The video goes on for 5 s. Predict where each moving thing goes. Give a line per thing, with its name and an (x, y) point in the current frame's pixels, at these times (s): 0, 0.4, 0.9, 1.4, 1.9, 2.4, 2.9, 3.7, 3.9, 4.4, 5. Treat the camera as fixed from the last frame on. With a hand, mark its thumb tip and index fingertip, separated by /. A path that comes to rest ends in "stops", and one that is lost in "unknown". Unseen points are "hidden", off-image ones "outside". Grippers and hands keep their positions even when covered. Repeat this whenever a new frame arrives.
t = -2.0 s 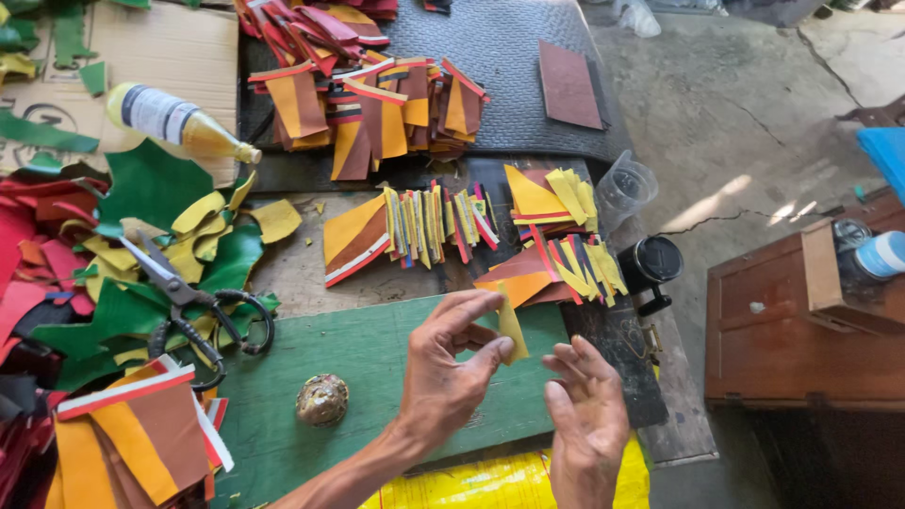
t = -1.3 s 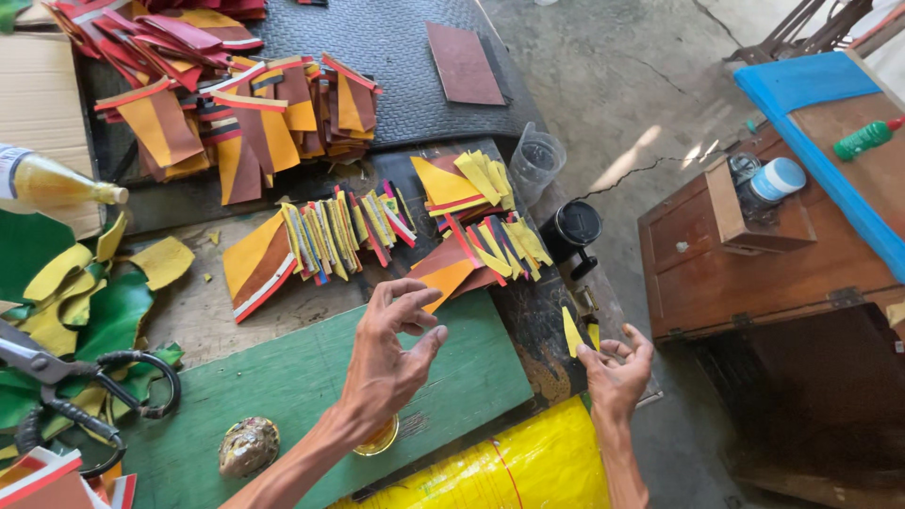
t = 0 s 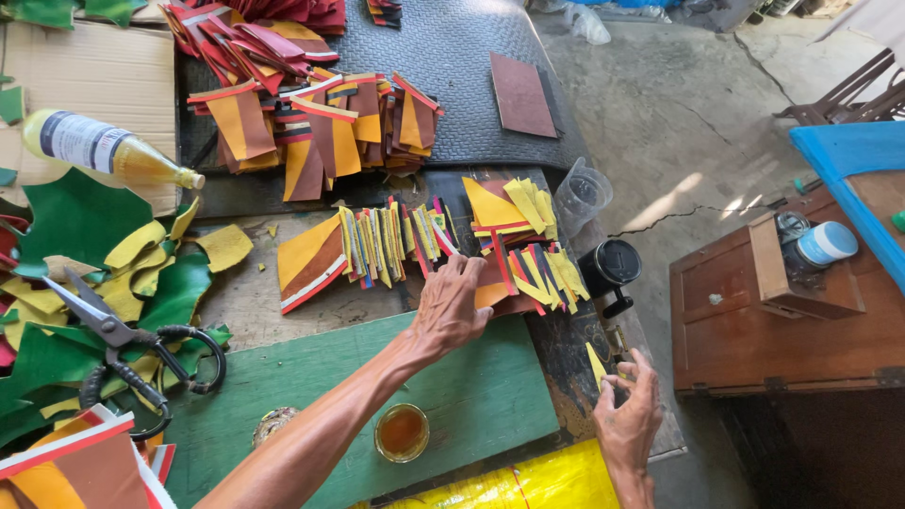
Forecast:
orange and brown leather panel with red-white trim: (489, 280) (471, 278) (408, 272) (313, 339) (252, 393) (264, 407) (290, 408) (316, 422) (314, 423) (316, 423) (311, 415)
left hand: (487, 312)/(479, 267) (473, 310)/(463, 265) (414, 297)/(403, 264) (310, 363)/(292, 314) (245, 427)/(239, 399) (247, 434)/(249, 411) (300, 435)/(292, 390) (344, 470)/(346, 400) (344, 469)/(347, 401) (346, 470)/(348, 401) (337, 451)/(337, 387)
right hand: (606, 385)/(635, 351) (590, 372)/(620, 339) (510, 297)/(513, 245) (511, 310)/(528, 268) (428, 462)/(376, 440) (425, 467)/(377, 454) (428, 466)/(397, 466) (379, 460)/(392, 388) (387, 456)/(395, 389) (385, 468)/(397, 394) (361, 508)/(364, 445)

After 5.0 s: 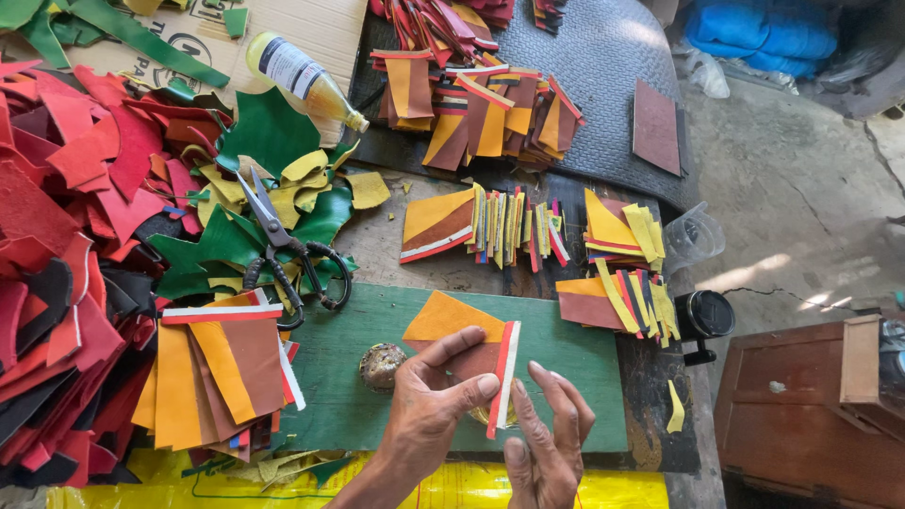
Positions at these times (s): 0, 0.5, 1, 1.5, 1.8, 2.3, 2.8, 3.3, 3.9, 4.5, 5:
orange and brown leather panel with red-white trim: (464, 348) (459, 349) (475, 361) (489, 372) (491, 371) (493, 371) (491, 368) (489, 370) (497, 374) (474, 367) (480, 369)
left hand: (491, 384)/(480, 334) (486, 377)/(477, 330) (492, 389)/(491, 346) (507, 408)/(505, 362) (501, 403)/(507, 359) (500, 403)/(504, 362) (506, 405)/(507, 357) (508, 411)/(507, 362) (504, 407)/(512, 363) (479, 396)/(485, 354) (488, 403)/(494, 359)
right hand: (509, 437)/(513, 387) (521, 448)/(509, 403) (537, 431)/(531, 366) (562, 412)/(561, 349) (558, 413)/(555, 352) (559, 420)/(552, 362) (558, 418)/(553, 370) (576, 407)/(567, 361) (575, 421)/(568, 353) (538, 443)/(511, 422) (550, 405)/(545, 354)

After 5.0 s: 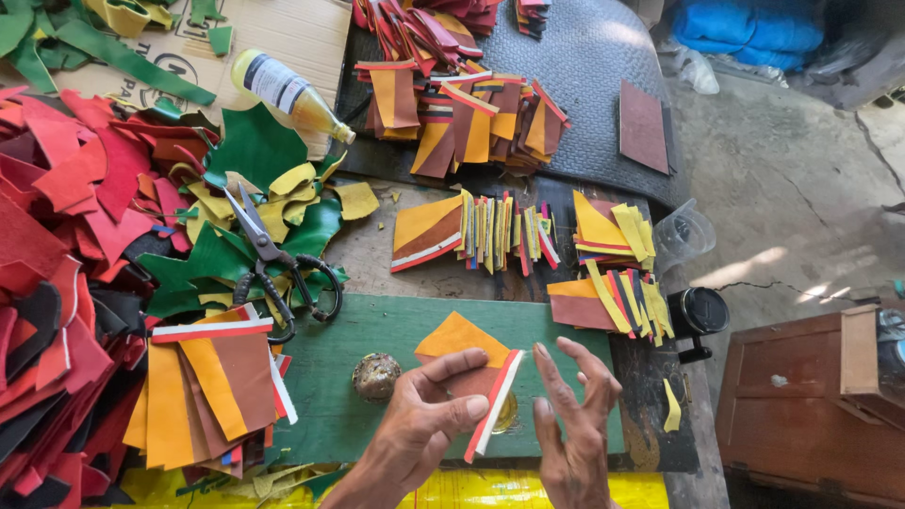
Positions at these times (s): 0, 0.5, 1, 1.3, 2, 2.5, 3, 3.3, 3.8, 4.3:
orange and brown leather panel with red-white trim: (468, 370) (489, 346) (540, 326) (544, 321) (589, 320) (666, 390) (660, 393) (664, 391) (636, 395) (636, 395)
left hand: (475, 404)/(483, 359) (518, 384)/(509, 335) (593, 375)/(572, 325) (599, 369)/(576, 321) (648, 363)/(631, 315) (648, 381)/(663, 364) (629, 388)/(644, 370) (635, 389)/(648, 372) (604, 311)/(603, 283) (582, 322)/(590, 271)
right hand: (539, 403)/(530, 352) (535, 450)/(542, 392) (589, 444)/(615, 386) (587, 443)/(614, 384) (651, 422)/(701, 387) (704, 430)/(766, 423) (695, 428)/(752, 419) (706, 422)/(749, 398) (686, 411)/(723, 373) (691, 390)/(734, 361)

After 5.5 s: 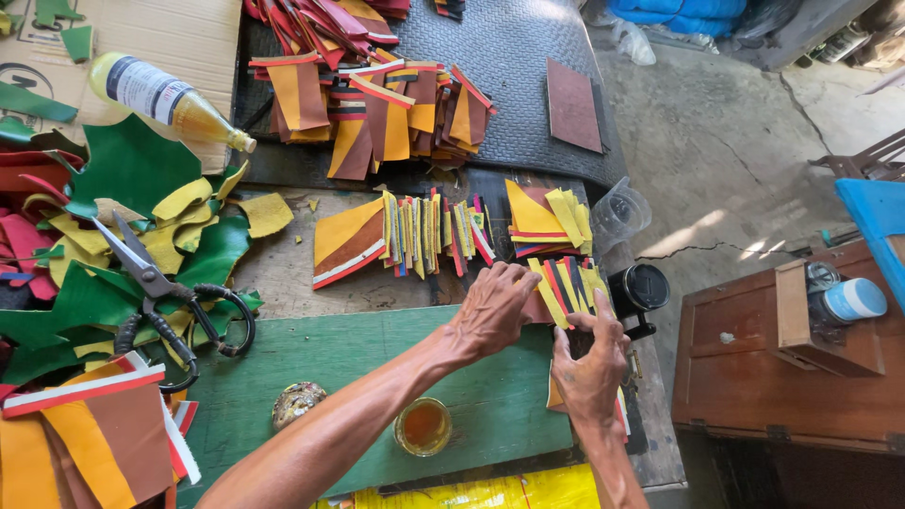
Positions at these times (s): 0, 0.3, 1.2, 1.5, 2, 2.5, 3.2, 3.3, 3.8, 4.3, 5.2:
long yellow leather strip: (549, 294) (539, 320) (314, 386) (339, 397) (352, 402) (378, 452) (390, 452) (384, 449) (396, 455) (400, 455) (373, 416)
left hand: (523, 318)/(536, 276) (516, 314)/(536, 298) (314, 392)/(318, 375) (332, 410)/(345, 386) (352, 420)/(360, 394) (362, 480)/(389, 408) (373, 481)/(397, 402) (368, 478)/(393, 396) (383, 483)/(406, 405) (386, 485)/(410, 408) (363, 441)/(376, 373)
right hand: (558, 332)/(600, 290) (542, 346)/(608, 304) (457, 466)/(416, 450) (454, 462)/(413, 450) (449, 458)/(418, 454) (429, 436)/(425, 394) (409, 455)/(411, 392) (403, 465)/(406, 399) (418, 451)/(420, 383) (423, 452)/(431, 378) (438, 472)/(415, 456)

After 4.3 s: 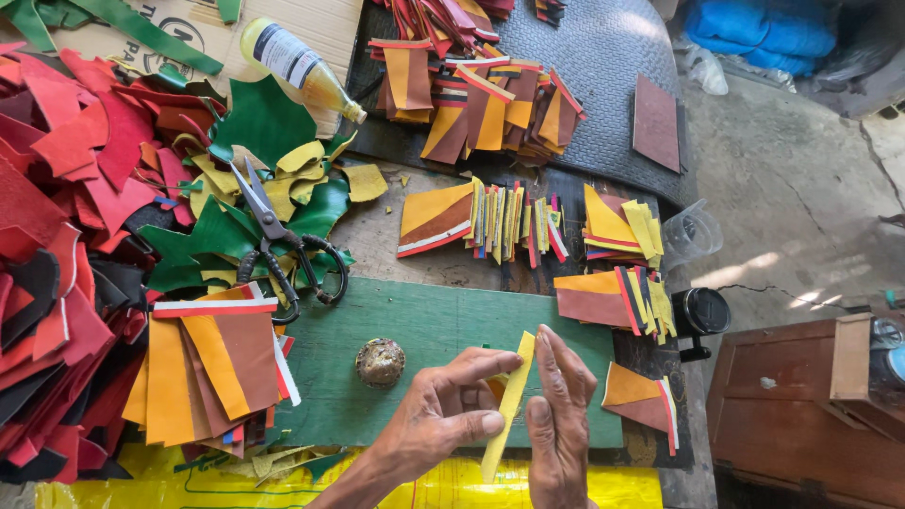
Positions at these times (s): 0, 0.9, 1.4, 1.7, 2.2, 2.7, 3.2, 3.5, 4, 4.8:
long yellow leather strip: (508, 404) (484, 367) (503, 365) (507, 371) (494, 351) (494, 350) (523, 402) (527, 411) (551, 385) (690, 395)
left hand: (497, 426)/(517, 366) (480, 384)/(485, 331) (496, 401)/(502, 330) (500, 402)/(506, 335) (489, 387)/(490, 314) (491, 384)/(488, 313) (507, 436)/(532, 362) (515, 448)/(540, 373) (550, 420)/(558, 350) (697, 395)/(700, 365)
right hand: (538, 402)/(546, 340) (521, 433)/(504, 414) (526, 420)/(542, 356) (525, 418)/(525, 354) (513, 457)/(505, 390) (533, 456)/(510, 411) (565, 418)/(557, 357) (580, 408)/(569, 350) (576, 447)/(574, 377) (772, 464)/(810, 432)

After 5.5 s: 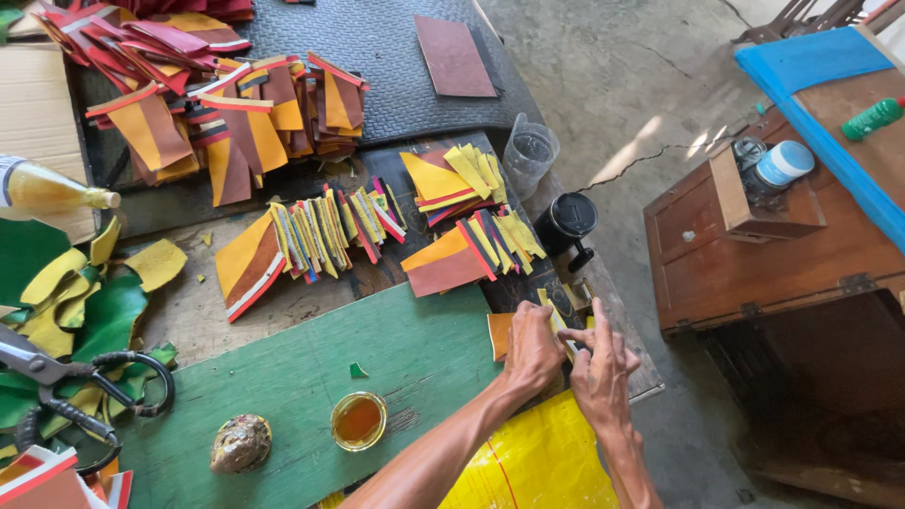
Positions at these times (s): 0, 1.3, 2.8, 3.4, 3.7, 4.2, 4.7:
long yellow leather strip: (557, 325) (560, 353) stops
brown and orange leather panel with red-black trim: (447, 263) (469, 264) (263, 410) (253, 401) (271, 410) (303, 432) (321, 440)
left hand: (556, 333)/(550, 307) (460, 297)/(451, 245) (234, 454)/(234, 412) (223, 455)/(223, 423) (232, 457)/(229, 417) (256, 477)/(265, 431) (273, 482)/(282, 436)
right hand: (583, 350)/(598, 299) (517, 262)/(513, 204) (382, 471)/(343, 476) (391, 468)/(345, 469) (391, 467)/(353, 471) (361, 440)/(337, 417) (353, 442)/(351, 381)

